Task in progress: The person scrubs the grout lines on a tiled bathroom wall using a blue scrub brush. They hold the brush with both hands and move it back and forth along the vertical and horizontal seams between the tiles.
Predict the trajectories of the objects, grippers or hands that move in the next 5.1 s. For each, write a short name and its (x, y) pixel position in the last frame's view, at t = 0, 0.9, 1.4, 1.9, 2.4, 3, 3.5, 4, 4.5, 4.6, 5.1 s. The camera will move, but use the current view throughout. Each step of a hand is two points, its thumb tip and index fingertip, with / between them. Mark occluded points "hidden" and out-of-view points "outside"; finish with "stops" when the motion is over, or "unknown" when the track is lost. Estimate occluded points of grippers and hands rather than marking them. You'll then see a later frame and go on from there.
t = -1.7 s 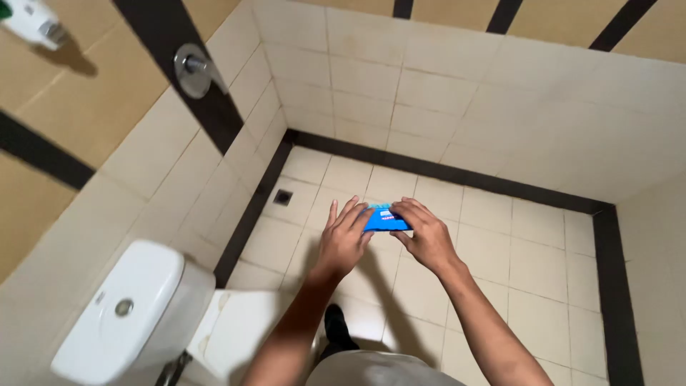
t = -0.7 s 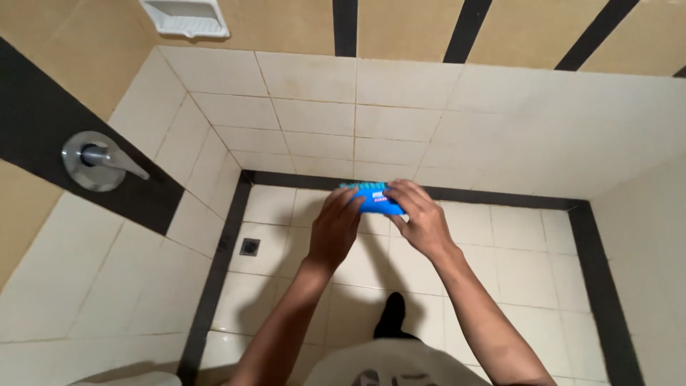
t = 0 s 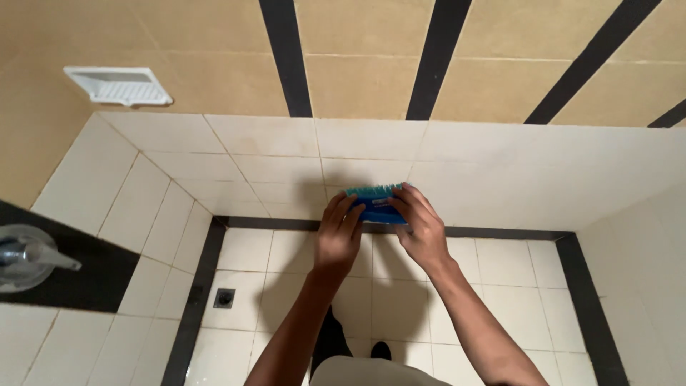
blue scrub brush: (376, 205) (358, 61) (374, 44) (418, 43) (399, 47) (360, 47) (413, 44) (417, 49) (361, 50) (353, 49) (382, 51)
left hand: (358, 220)/(361, 206) (341, 79)/(343, 58) (358, 62)/(363, 49) (401, 58)/(406, 44) (383, 62)/(387, 50) (342, 61)/(351, 42) (400, 59)/(414, 37) (397, 67)/(414, 45) (340, 72)/(357, 44) (332, 71)/(347, 43) (360, 67)/(375, 43)
right hand: (402, 222)/(390, 198) (371, 86)/(370, 59) (388, 64)/(387, 36) (430, 63)/(432, 38) (414, 65)/(413, 42) (378, 66)/(372, 40) (424, 68)/(423, 40) (427, 73)/(423, 44) (377, 69)/(367, 44) (370, 67)/(360, 42) (394, 69)/(388, 43)

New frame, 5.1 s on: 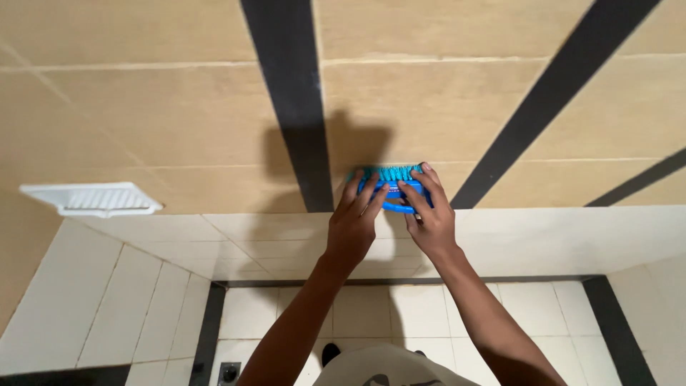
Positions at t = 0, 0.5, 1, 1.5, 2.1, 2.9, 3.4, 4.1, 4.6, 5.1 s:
blue scrub brush: (392, 188) (434, 184) (396, 188) (380, 187) (416, 187) (347, 175) (405, 176) (391, 184) (390, 178) (422, 179)
left hand: (368, 205)/(384, 184) (411, 202)/(428, 182) (374, 205)/(388, 186) (358, 202)/(370, 184) (394, 206)/(410, 187) (329, 193)/(335, 170) (381, 195)/(393, 175) (367, 202)/(380, 181) (364, 197)/(380, 184) (396, 199)/(412, 187)
right hand: (406, 202)/(400, 183) (447, 201)/(444, 181) (412, 202)/(404, 183) (395, 200)/(389, 182) (433, 203)/(429, 183) (372, 186)/(359, 168) (422, 195)/(414, 171) (413, 200)/(401, 181) (416, 195)/(404, 173) (445, 201)/(437, 174)

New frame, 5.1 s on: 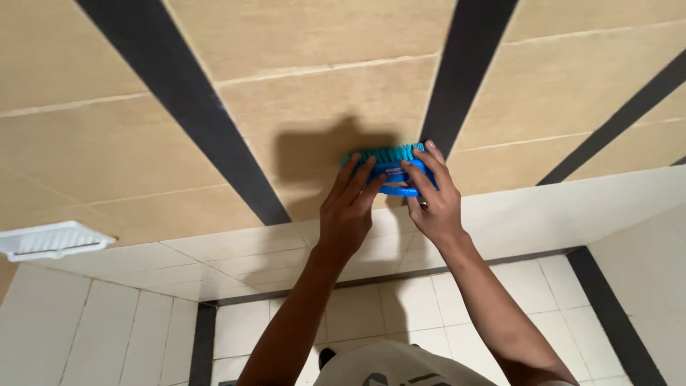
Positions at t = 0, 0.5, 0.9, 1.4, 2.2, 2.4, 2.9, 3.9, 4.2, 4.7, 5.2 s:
blue scrub brush: (389, 170) (397, 166) (398, 169) (400, 164) (395, 163) (395, 161) (394, 164) (373, 181) (369, 180) (374, 176) (383, 176)
left hand: (367, 192)/(380, 178) (379, 187)/(387, 169) (374, 184)/(384, 165) (376, 180)/(384, 161) (368, 182)/(375, 161) (367, 183)/(374, 159) (380, 188)/(387, 162) (356, 196)/(364, 177) (351, 194)/(363, 175) (357, 193)/(367, 171) (362, 191)/(374, 172)
right hand: (415, 189)/(403, 164) (420, 180)/(413, 159) (412, 185)/(412, 165) (410, 179)/(412, 160) (409, 179)/(406, 159) (405, 180)/(399, 158) (404, 186)/(401, 163) (384, 198)/(379, 176) (386, 196)/(378, 173) (390, 193)/(381, 169) (397, 193)/(389, 170)

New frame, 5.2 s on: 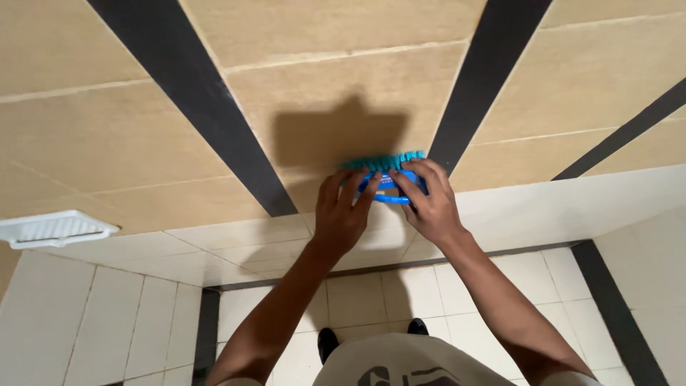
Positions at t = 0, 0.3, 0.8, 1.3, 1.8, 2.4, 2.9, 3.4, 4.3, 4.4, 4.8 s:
blue scrub brush: (386, 178) (382, 162) (382, 184) (391, 166) (392, 170) (397, 176) (406, 175) (394, 177) (330, 183) (327, 185) (326, 189)
left hand: (365, 194)/(376, 175) (365, 183)/(373, 159) (365, 199)/(372, 180) (370, 182)/(381, 163) (373, 188)/(382, 166) (379, 193)/(386, 172) (387, 191)/(397, 169) (376, 195)/(384, 173) (311, 199)/(317, 178) (307, 200)/(314, 182) (305, 205)/(315, 186)
right hand: (401, 194)/(393, 172) (401, 181)/(393, 155) (399, 198)/(388, 177) (404, 186)/(397, 160) (403, 189)/(399, 163) (409, 194)/(403, 169) (420, 193)/(413, 167) (407, 196)/(400, 170) (351, 202)/(334, 175) (349, 205)/(331, 179) (346, 207)/(330, 184)

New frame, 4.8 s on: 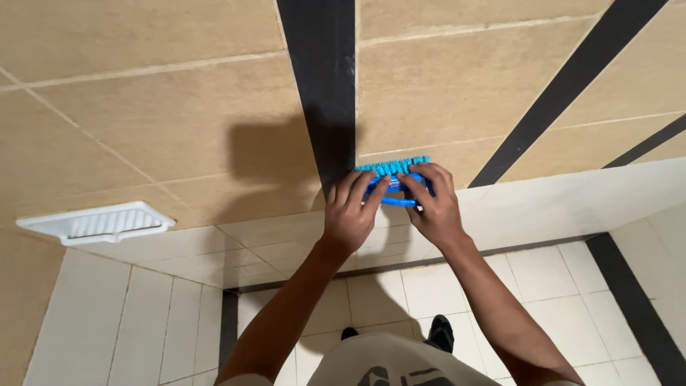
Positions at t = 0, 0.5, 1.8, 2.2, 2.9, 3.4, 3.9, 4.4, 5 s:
blue scrub brush: (393, 181) (411, 168) (449, 182) (451, 184) (464, 175) (467, 168) (466, 172) (467, 174) (447, 171)
left hand: (371, 197)/(387, 177) (392, 184)/(402, 163) (431, 196)/(441, 178) (432, 195)/(444, 178) (442, 187)/(456, 168) (445, 185)/(460, 161) (444, 185)/(458, 165) (445, 186)/(460, 167) (428, 185)/(439, 164)
right hand: (408, 200)/(401, 176) (424, 188)/(418, 159) (463, 198)/(456, 175) (464, 196)/(458, 176) (474, 190)/(471, 167) (477, 186)/(475, 159) (474, 189)/(472, 164) (475, 192)/(475, 166) (459, 186)/(455, 162)

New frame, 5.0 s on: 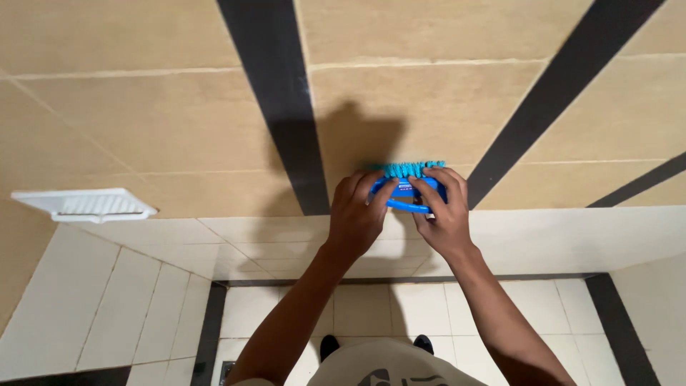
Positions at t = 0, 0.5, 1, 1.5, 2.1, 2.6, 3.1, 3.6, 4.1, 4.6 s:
blue scrub brush: (405, 187) (361, 186) (353, 197) (360, 186) (357, 199) (364, 184) (375, 181) (398, 180) (412, 179) (382, 182)
left hand: (386, 199)/(394, 180) (344, 200)/(346, 179) (335, 208)/(341, 191) (341, 201)/(346, 179) (341, 209)/(346, 192) (346, 202)/(351, 178) (357, 198)/(362, 175) (381, 198)/(387, 175) (393, 199)/(402, 176) (365, 197)/(371, 177)
right hand: (419, 203)/(411, 179) (376, 202)/(364, 178) (369, 215)/(358, 190) (376, 203)/(364, 177) (372, 215)/(363, 191) (378, 202)/(369, 176) (389, 199)/(381, 174) (410, 198)/(406, 174) (423, 200)/(419, 175) (394, 199)/(389, 175)

